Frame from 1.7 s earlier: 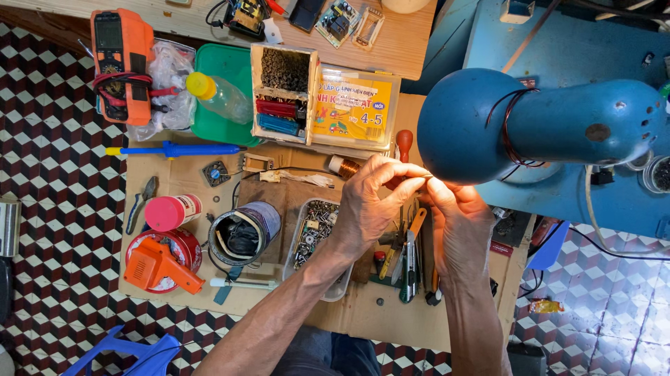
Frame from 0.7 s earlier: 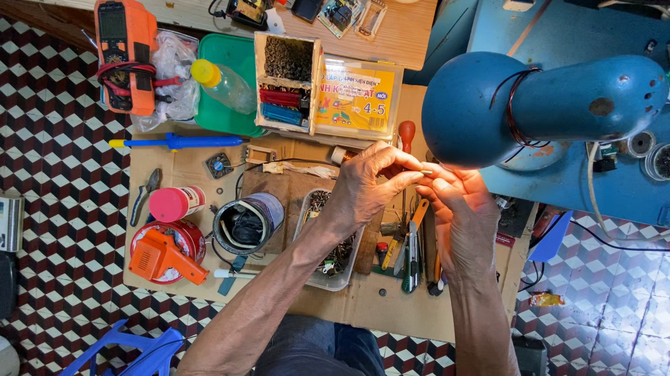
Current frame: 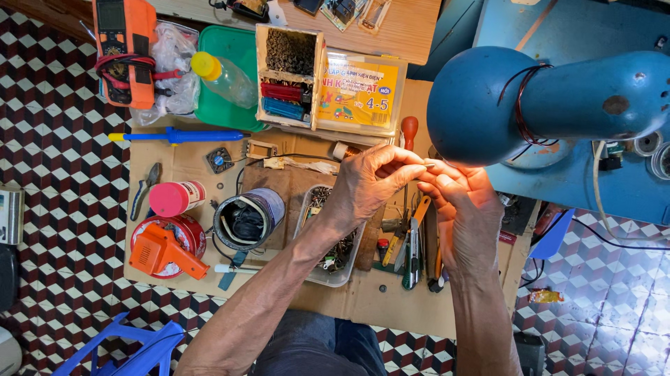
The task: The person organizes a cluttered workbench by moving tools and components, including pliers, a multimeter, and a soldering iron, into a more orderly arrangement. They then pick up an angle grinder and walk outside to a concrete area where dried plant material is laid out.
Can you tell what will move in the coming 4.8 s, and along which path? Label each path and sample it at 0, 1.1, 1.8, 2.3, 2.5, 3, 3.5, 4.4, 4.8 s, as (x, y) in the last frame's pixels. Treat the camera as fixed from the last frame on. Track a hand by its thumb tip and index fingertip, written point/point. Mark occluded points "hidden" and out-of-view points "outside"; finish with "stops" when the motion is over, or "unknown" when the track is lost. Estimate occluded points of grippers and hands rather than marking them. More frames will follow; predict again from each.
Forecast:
red and black angle grinder: (545, 219) (545, 219) (570, 218) (577, 224) (614, 274) outside outside outside outside
small thin metal pin: (428, 165) (485, 254) hidden hidden hidden hidden hidden hidden hidden
left hand: (417, 170)/(419, 164) (480, 254)/(474, 258) (466, 331)/(463, 320) (467, 329)/(470, 328) (529, 321)/(531, 326) (591, 359)/(635, 364) (514, 330)/(560, 316) (543, 375)/outside outside
right hand: (442, 178)/(447, 155) (514, 280)/(502, 265) (552, 221)/(575, 219) (554, 227)/(556, 228) (585, 284)/(589, 280) outside outside outside outside

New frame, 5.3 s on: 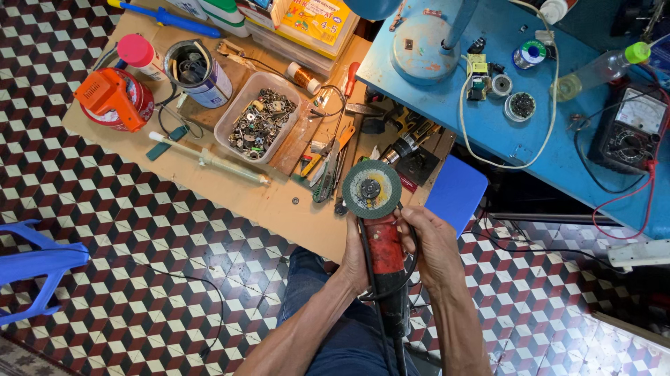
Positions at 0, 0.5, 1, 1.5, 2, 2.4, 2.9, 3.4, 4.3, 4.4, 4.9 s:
red and black angle grinder: (384, 250) (387, 251) (409, 258) (420, 219) (492, 316) outside outside outside outside outside outside
left hand: (348, 202)/(398, 217) (349, 204)/(402, 224) (394, 215)/(417, 235) (390, 178)/(416, 180) (495, 240)/(558, 307) (563, 356)/outside outside outside outside outside outside
right hand: (407, 210)/(398, 215) (413, 228)/(397, 225) (463, 204)/(455, 195) outside (489, 362)/(462, 323) outside outside outside outside outside outside

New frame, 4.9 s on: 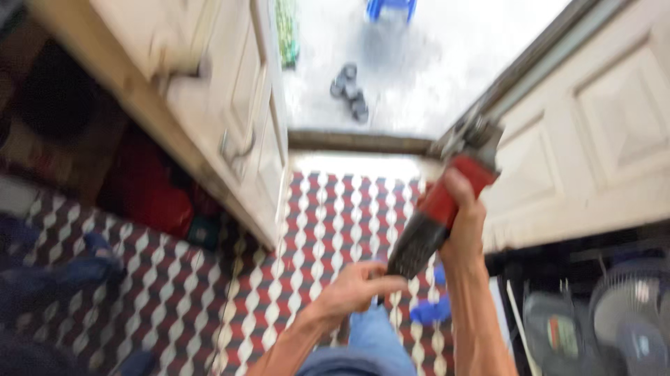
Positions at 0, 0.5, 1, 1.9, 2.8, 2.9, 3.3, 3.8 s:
red and black angle grinder: (445, 204) (418, 213) (441, 172) (513, 246) (483, 347) (488, 355) (503, 369) outside
small thin metal pin: hidden hidden hidden (445, 173) (478, 274) (484, 282) (498, 294) (497, 297)
left hand: (399, 284)/(398, 286) (394, 256)/(388, 266) (338, 199)/(335, 195) (438, 174)/(440, 176) (472, 273)/(470, 271) (477, 280)/(475, 278) (491, 291)/(489, 290) (490, 295)/(487, 295)
right hand: (454, 180)/(441, 181) (415, 191)/(413, 197) (442, 148)/(430, 164) (500, 229)/(494, 241) (482, 321)/(472, 328) (488, 329)/(475, 337) (506, 343)/(490, 350) (508, 349)/(495, 356)

